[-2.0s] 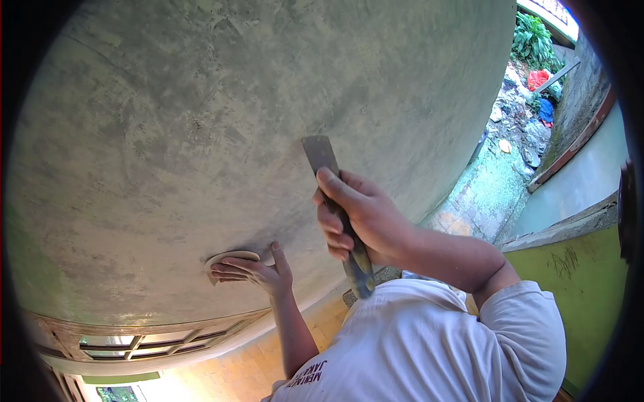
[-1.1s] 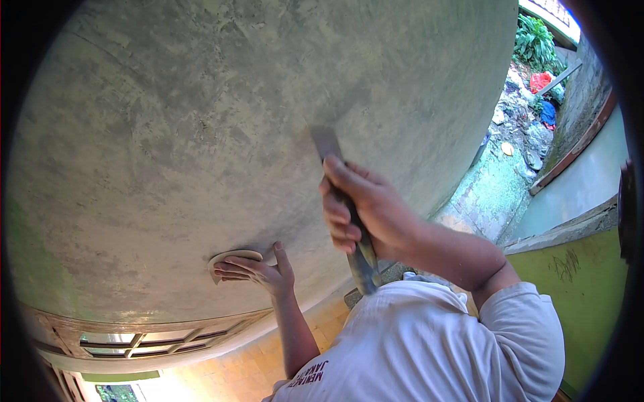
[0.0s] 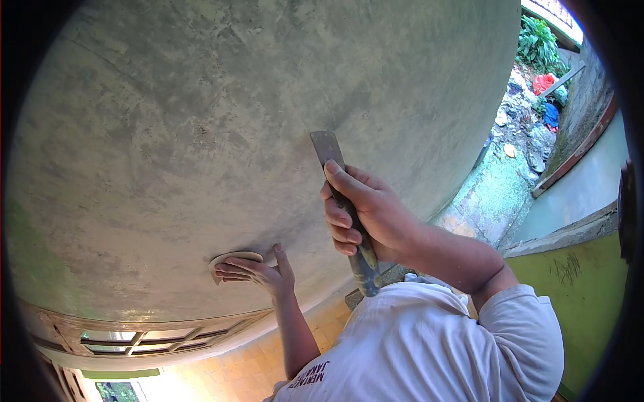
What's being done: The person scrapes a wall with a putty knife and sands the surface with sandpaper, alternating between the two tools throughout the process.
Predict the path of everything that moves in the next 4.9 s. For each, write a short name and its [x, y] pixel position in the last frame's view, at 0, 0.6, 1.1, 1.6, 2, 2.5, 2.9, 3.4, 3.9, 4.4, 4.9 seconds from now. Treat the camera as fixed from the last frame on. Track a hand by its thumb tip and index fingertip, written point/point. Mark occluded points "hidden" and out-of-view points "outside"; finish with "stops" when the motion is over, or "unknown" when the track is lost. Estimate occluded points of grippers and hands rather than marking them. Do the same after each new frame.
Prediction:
putty knife with dark handle: [345, 211] [343, 219] [346, 205] [344, 212] [348, 215] [347, 280] [340, 299] [296, 305] [200, 337] [142, 357] [147, 338]
folded piece of sandpaper: hidden hidden hidden hidden hidden [237, 261] [248, 266] [246, 282] [220, 306] stops
right hand: [333, 167]/[328, 200] [330, 174]/[326, 206] [334, 165]/[327, 197] [328, 168]/[323, 202] [334, 167]/[330, 201] [336, 253]/[336, 266] [363, 339]/[336, 318] [320, 316]/[307, 292] [191, 340]/[178, 310] [129, 377]/[134, 366] [137, 380]/[137, 369]

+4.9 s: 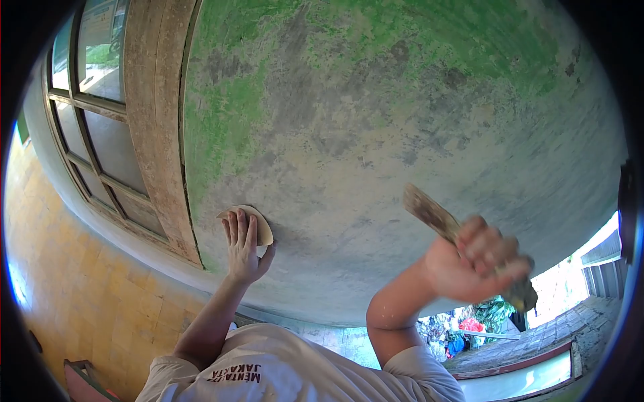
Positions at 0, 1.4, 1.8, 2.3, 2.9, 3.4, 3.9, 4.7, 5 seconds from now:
putty knife with dark handle: [467, 245] [470, 249] [451, 214] [468, 254] [478, 251] [467, 227] [477, 257] [456, 219] [460, 225]
right hand: [520, 281]/[509, 271] [518, 276]/[495, 266] [512, 243]/[491, 242] [516, 288]/[498, 281] [530, 286]/[510, 281] [518, 264]/[498, 256] [523, 286]/[507, 279] [507, 242]/[483, 240] [510, 263]/[489, 251]

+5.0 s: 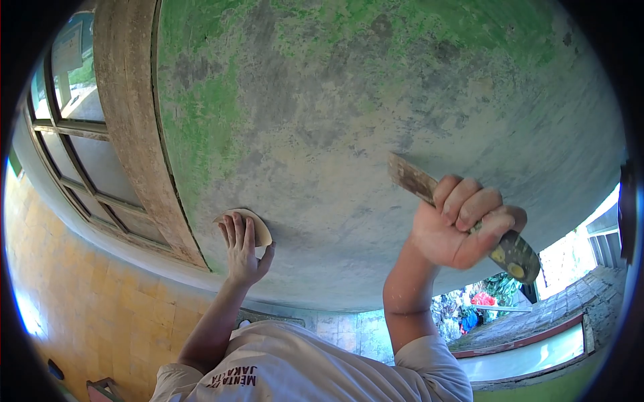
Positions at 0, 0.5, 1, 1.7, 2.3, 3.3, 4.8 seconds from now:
putty knife with dark handle: [464, 213] [476, 239] [462, 221] [473, 234] [452, 224] [404, 263] [492, 243]
folded piece of sandpaper: [245, 226] hidden hidden [246, 227] [244, 227] [364, 218] [251, 221]
right hand: [520, 253]/[497, 240] [528, 269]/[503, 260] [519, 249]/[485, 247] [526, 271]/[506, 257] [491, 233]/[472, 230] [405, 248]/[405, 255] [518, 282]/[498, 261]

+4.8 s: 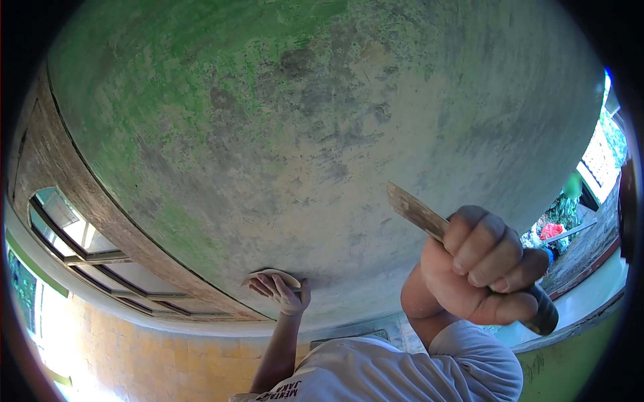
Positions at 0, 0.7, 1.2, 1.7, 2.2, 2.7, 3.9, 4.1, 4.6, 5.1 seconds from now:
putty knife with dark handle: [470, 252] [467, 240] [467, 231] [456, 223] [466, 243] [444, 230] [476, 249] [479, 238] [446, 225] [474, 255]
right hand: [516, 295]/[487, 269] [510, 260]/[478, 246] [524, 268]/[488, 245] [517, 251]/[481, 233] [509, 268]/[478, 251] [486, 263]/[458, 240] [518, 268]/[486, 251] [526, 255]/[494, 242] [506, 245]/[464, 233] [517, 286]/[481, 261]

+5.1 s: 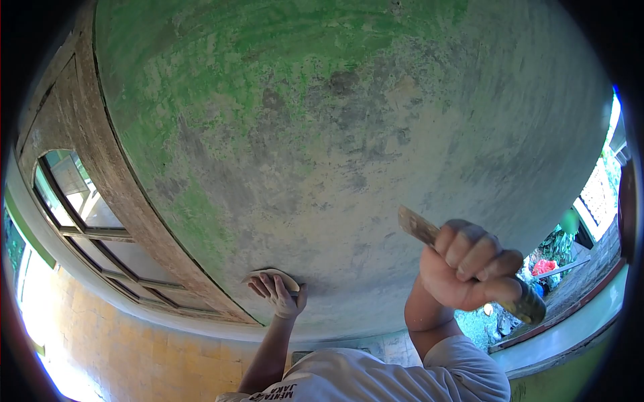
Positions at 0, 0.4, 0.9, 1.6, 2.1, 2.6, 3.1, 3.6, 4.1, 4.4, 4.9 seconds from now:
putty knife with dark handle: [471, 262] [446, 244] [456, 254] [471, 263] [467, 255] [464, 256] [488, 271] [479, 266] [475, 252] [472, 254] [469, 261]
right hand: [507, 289]/[476, 268] [482, 259]/[452, 249] [490, 279]/[460, 261] [492, 278]/[457, 265] [487, 272]/[452, 256] [479, 260]/[449, 261] [508, 290]/[472, 269] [503, 288]/[469, 268] [498, 275]/[462, 257] [492, 278]/[456, 257] [485, 270]/[459, 264]

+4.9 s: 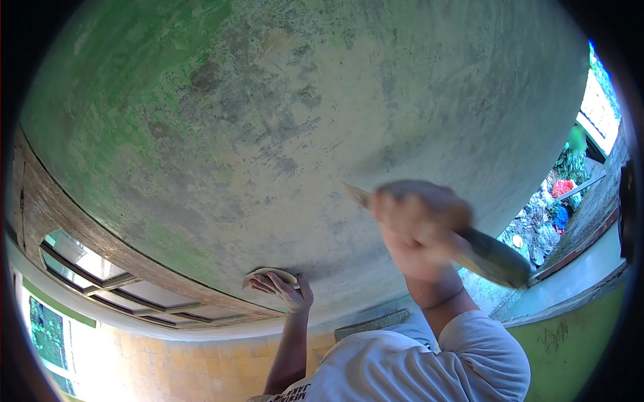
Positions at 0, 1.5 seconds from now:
putty knife with dark handle: [437, 233] [414, 225]
right hand: [460, 245]/[427, 237] [455, 243]/[412, 226]

